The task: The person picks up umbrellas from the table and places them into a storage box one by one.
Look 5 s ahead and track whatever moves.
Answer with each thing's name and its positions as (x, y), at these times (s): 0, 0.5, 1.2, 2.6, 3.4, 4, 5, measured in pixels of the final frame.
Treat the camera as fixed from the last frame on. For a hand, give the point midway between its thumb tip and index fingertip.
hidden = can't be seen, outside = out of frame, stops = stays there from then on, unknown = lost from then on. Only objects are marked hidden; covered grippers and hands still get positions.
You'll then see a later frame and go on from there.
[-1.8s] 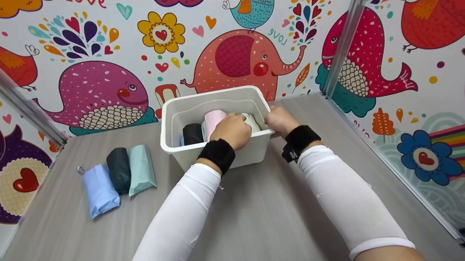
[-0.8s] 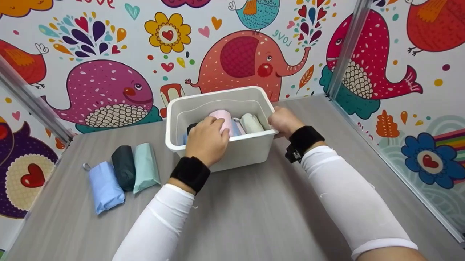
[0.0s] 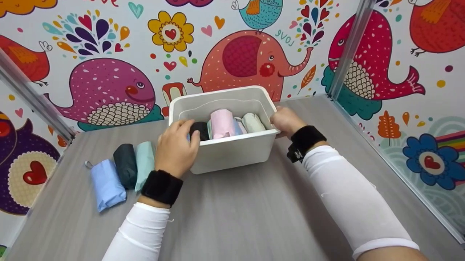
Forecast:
mint green folded umbrella: (145, 165) (145, 165) (145, 165) (145, 165) (148, 164) (148, 165) (154, 169)
left hand: (195, 129) (178, 131) (156, 144) (161, 167) (165, 173) (166, 175) (158, 178)

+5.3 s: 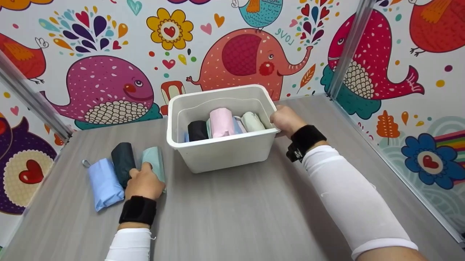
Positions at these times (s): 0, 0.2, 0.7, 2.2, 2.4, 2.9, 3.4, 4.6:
mint green folded umbrella: (154, 169) (155, 170) (155, 170) (144, 154) (138, 149) (139, 138) (153, 122) (190, 103)
left hand: (154, 177) (156, 179) (156, 177) (140, 164) (134, 161) (136, 153) (151, 135) (188, 112)

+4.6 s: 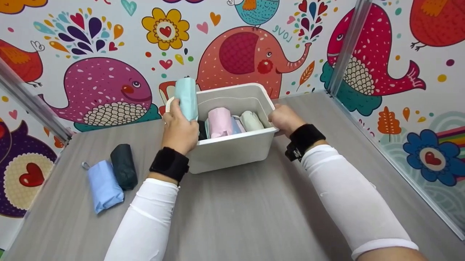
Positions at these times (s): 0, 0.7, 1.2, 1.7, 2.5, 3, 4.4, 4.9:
mint green folded umbrella: (187, 104) (191, 113) (193, 116) (195, 120) (197, 124) (200, 126) stops
left hand: (184, 112) (189, 117) (191, 120) (192, 123) (193, 125) (195, 126) (207, 139) (206, 130)

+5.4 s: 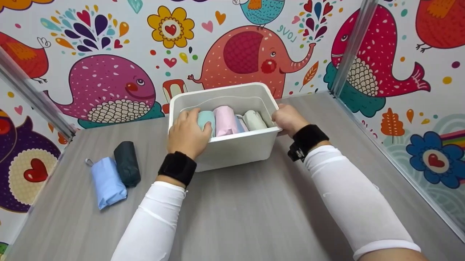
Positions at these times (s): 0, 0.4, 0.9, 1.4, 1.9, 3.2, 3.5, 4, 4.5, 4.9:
dark green folded umbrella: (127, 164) (127, 164) (127, 164) (127, 164) (127, 164) (127, 164) (127, 162) (130, 163) (137, 164) (143, 163)
left hand: (204, 119) (196, 124) (178, 124) (155, 134) (149, 146) (145, 167) (145, 168) (148, 168) stops

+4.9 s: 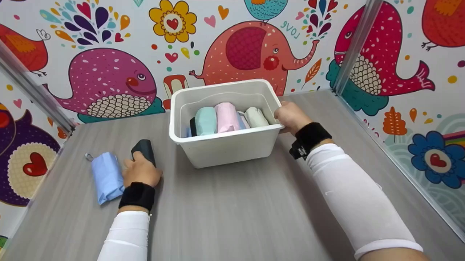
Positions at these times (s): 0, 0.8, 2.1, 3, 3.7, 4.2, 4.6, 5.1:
dark green folded umbrella: (144, 158) (140, 152) (136, 118) (191, 88) (226, 93) (234, 100) (236, 102) (237, 105)
left hand: (149, 166) (137, 158) (135, 132) (189, 102) (224, 100) (233, 106) (237, 105) (243, 112)

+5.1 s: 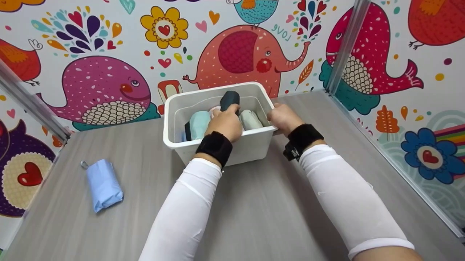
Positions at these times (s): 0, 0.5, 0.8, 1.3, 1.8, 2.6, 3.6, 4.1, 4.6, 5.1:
dark green folded umbrella: (229, 109) (230, 112) (232, 113) (234, 115) (236, 118) (238, 119) stops
left hand: (237, 115) (240, 117) (242, 118) (246, 120) (248, 124) (248, 131) (247, 131) (242, 122) (218, 131) (155, 129)

